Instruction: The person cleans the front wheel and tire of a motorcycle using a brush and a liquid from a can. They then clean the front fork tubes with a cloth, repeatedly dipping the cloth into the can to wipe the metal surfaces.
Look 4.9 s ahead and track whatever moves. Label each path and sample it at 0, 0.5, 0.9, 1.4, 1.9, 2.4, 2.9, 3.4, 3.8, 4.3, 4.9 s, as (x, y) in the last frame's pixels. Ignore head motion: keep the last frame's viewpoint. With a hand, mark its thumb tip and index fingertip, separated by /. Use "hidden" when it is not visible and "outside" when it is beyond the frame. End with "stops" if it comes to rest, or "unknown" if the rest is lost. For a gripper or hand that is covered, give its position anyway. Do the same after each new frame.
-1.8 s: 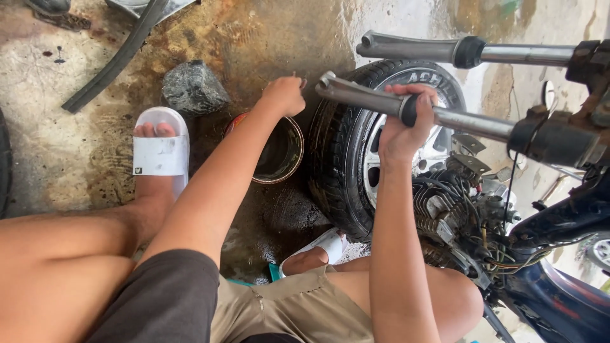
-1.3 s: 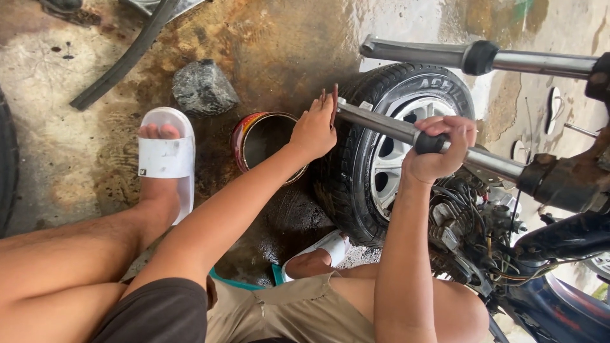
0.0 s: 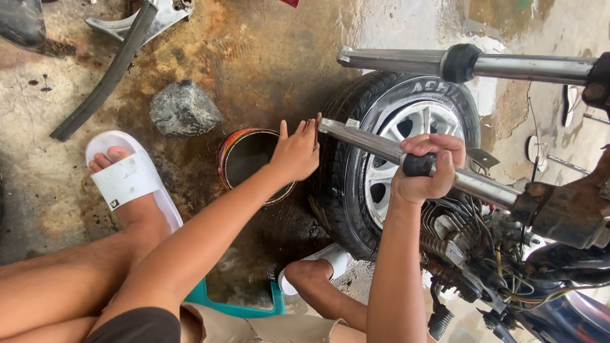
reddish-brown sandpaper piece: (317, 128) (321, 112) (319, 109) (320, 109) (295, 99) (285, 184) (293, 169) (302, 152) (310, 136) (331, 130) (327, 129)
motorcycle front fork assembly: (454, 177) (455, 181) (455, 175) (454, 173) (455, 171) (454, 171) (453, 160) (453, 168) (461, 177) stops
left hand: (317, 147)/(315, 120) (314, 150)/(311, 108) (314, 145)/(315, 109) (320, 146)/(317, 112) (283, 120)/(292, 85) (265, 206)/(274, 189) (254, 215)/(249, 215) (274, 197)/(268, 195) (305, 152)/(311, 132) (320, 151)/(323, 125) (319, 154)/(320, 118)
right hand: (447, 155)/(436, 138) (445, 156)/(436, 141) (445, 149)/(435, 134) (443, 149)/(433, 132) (444, 146)/(434, 133) (444, 146)/(432, 136) (440, 139)/(434, 129) (438, 144)/(433, 133) (450, 152)/(439, 137) stops

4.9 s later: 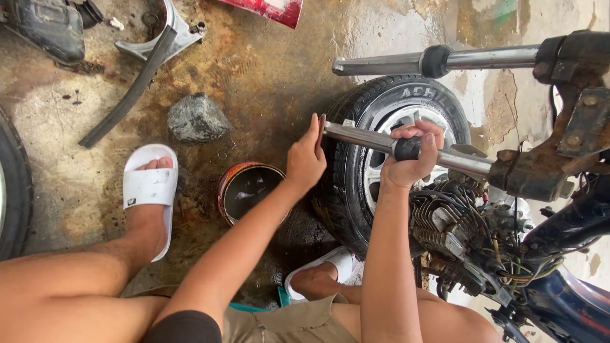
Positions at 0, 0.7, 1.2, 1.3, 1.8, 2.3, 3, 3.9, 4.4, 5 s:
reddish-brown sandpaper piece: (322, 126) (324, 118) (328, 114) (323, 110) (317, 114) (316, 119) (284, 171) hidden hidden (291, 101)
motorcycle front fork assembly: (441, 157) (440, 157) (441, 156) (441, 157) (441, 156) (439, 156) (437, 151) (439, 153) (434, 152) (439, 138)
left hand: (316, 148)/(316, 115) (336, 154)/(327, 122) (336, 149)/(330, 118) (330, 141)/(322, 113) (328, 141)/(318, 115) (326, 153)/(315, 124) (283, 172)/(296, 163) (244, 197)/(250, 199) (271, 207)/(262, 202) (300, 109)/(292, 107)
right hand: (430, 138)/(420, 125) (429, 137)/(421, 124) (431, 137)/(421, 124) (430, 136)/(420, 124) (432, 136)/(420, 125) (429, 136)/(418, 125) (427, 130)/(415, 121) (429, 130)/(417, 124) (423, 129)/(413, 122) (429, 112)/(415, 110)

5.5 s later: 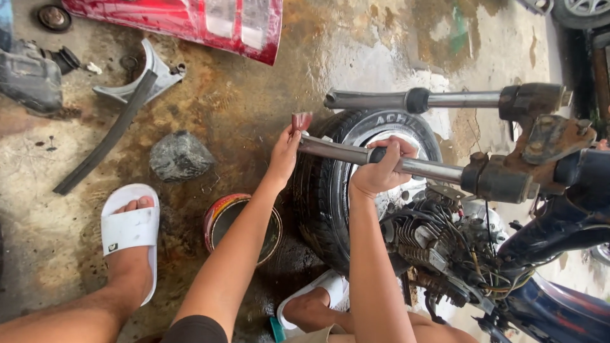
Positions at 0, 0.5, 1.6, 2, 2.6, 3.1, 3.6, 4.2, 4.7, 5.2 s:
reddish-brown sandpaper piece: (301, 122) (304, 125) (322, 143) (320, 140) (320, 138) (320, 136) (325, 140) (324, 140) (323, 137) (300, 127)
motorcycle front fork assembly: (406, 165) (406, 166) (409, 183) stops
left hand: (298, 133)/(298, 124) (294, 139)/(296, 132) (323, 145)/(315, 148) (316, 148)/(306, 146) (308, 148)/(301, 148) (319, 142)/(303, 150) (325, 149)/(311, 146) (316, 145)/(305, 146) (320, 141)/(307, 144) (308, 114)/(297, 134)
right hand: (396, 142)/(391, 141) (398, 143)/(392, 140) (397, 161)/(387, 155) stops

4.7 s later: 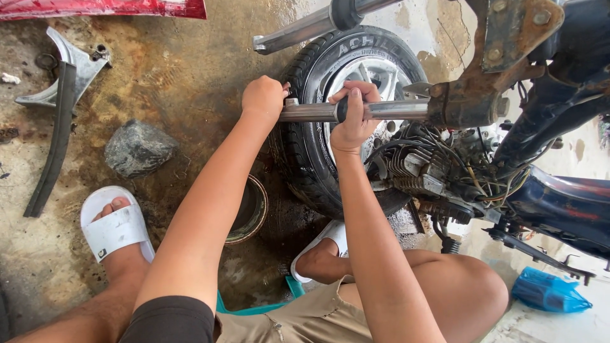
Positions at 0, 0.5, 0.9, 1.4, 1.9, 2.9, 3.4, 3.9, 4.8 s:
reddish-brown sandpaper piece: (286, 88) (252, 82) (253, 92) (253, 97) (270, 91) (250, 98) (228, 54) (235, 52) (245, 41)
motorcycle front fork assembly: (373, 111) (376, 111) (375, 108) (378, 111) (376, 110) (377, 108) (370, 55) (363, 55) (359, 54)
left hand: (284, 93)/(272, 100) (256, 65)/(250, 92) (252, 93)/(265, 123) (250, 98)/(256, 123) (261, 93)/(269, 100) (251, 101)/(263, 118) (230, 57)/(243, 74) (240, 68)/(241, 79) (244, 51)/(245, 65)
right hand: (358, 88)/(345, 84) (358, 90)/(346, 87) (360, 86)/(346, 82) (361, 88)/(348, 86) (361, 89)/(349, 86) (364, 85)/(350, 84) (343, 23)/(333, 37) (345, 25)/(332, 36) (345, 23)/(324, 40)

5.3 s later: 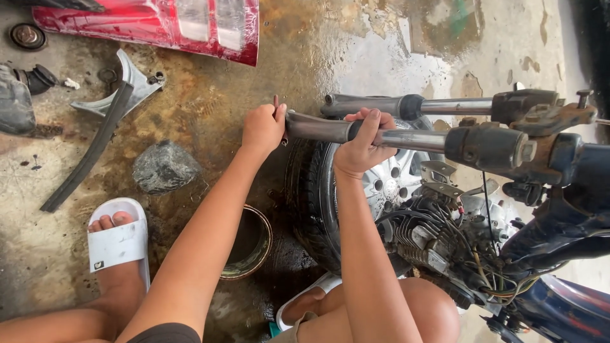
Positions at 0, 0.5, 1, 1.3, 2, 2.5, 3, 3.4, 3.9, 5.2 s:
reddish-brown sandpaper piece: (278, 110) (273, 119) (274, 122) (272, 121) (275, 113) (273, 117) (274, 104) (280, 107) (282, 100) (284, 96)
left hand: (285, 108)/(276, 124) (286, 144)/(281, 135) (291, 142)/(290, 120) (283, 135)/(283, 128) (283, 120)/(289, 115) (264, 125)/(266, 131) (289, 104)/(271, 128) (292, 105)/(267, 118) (289, 104)/(271, 117) (293, 102)/(274, 108)

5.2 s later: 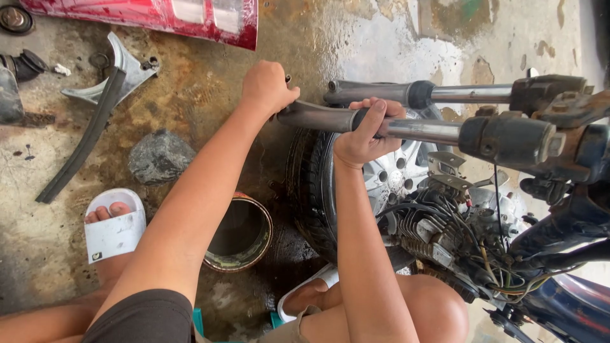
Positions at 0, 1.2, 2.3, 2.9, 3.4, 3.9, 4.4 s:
reddish-brown sandpaper piece: (287, 81) (233, 89) (285, 95) (280, 91) (277, 96) (282, 93) (283, 99)
left hand: (296, 87)/(276, 94) (242, 89)/(235, 110) (303, 143)/(286, 102) (296, 130)/(281, 94) (287, 146)/(277, 100) (298, 147)/(284, 100) (300, 150)/(282, 102)
right hand: (383, 105)/(378, 104) (388, 96)/(376, 98) (389, 97)/(379, 100) (389, 93)/(373, 100) (386, 96)/(373, 104) stops

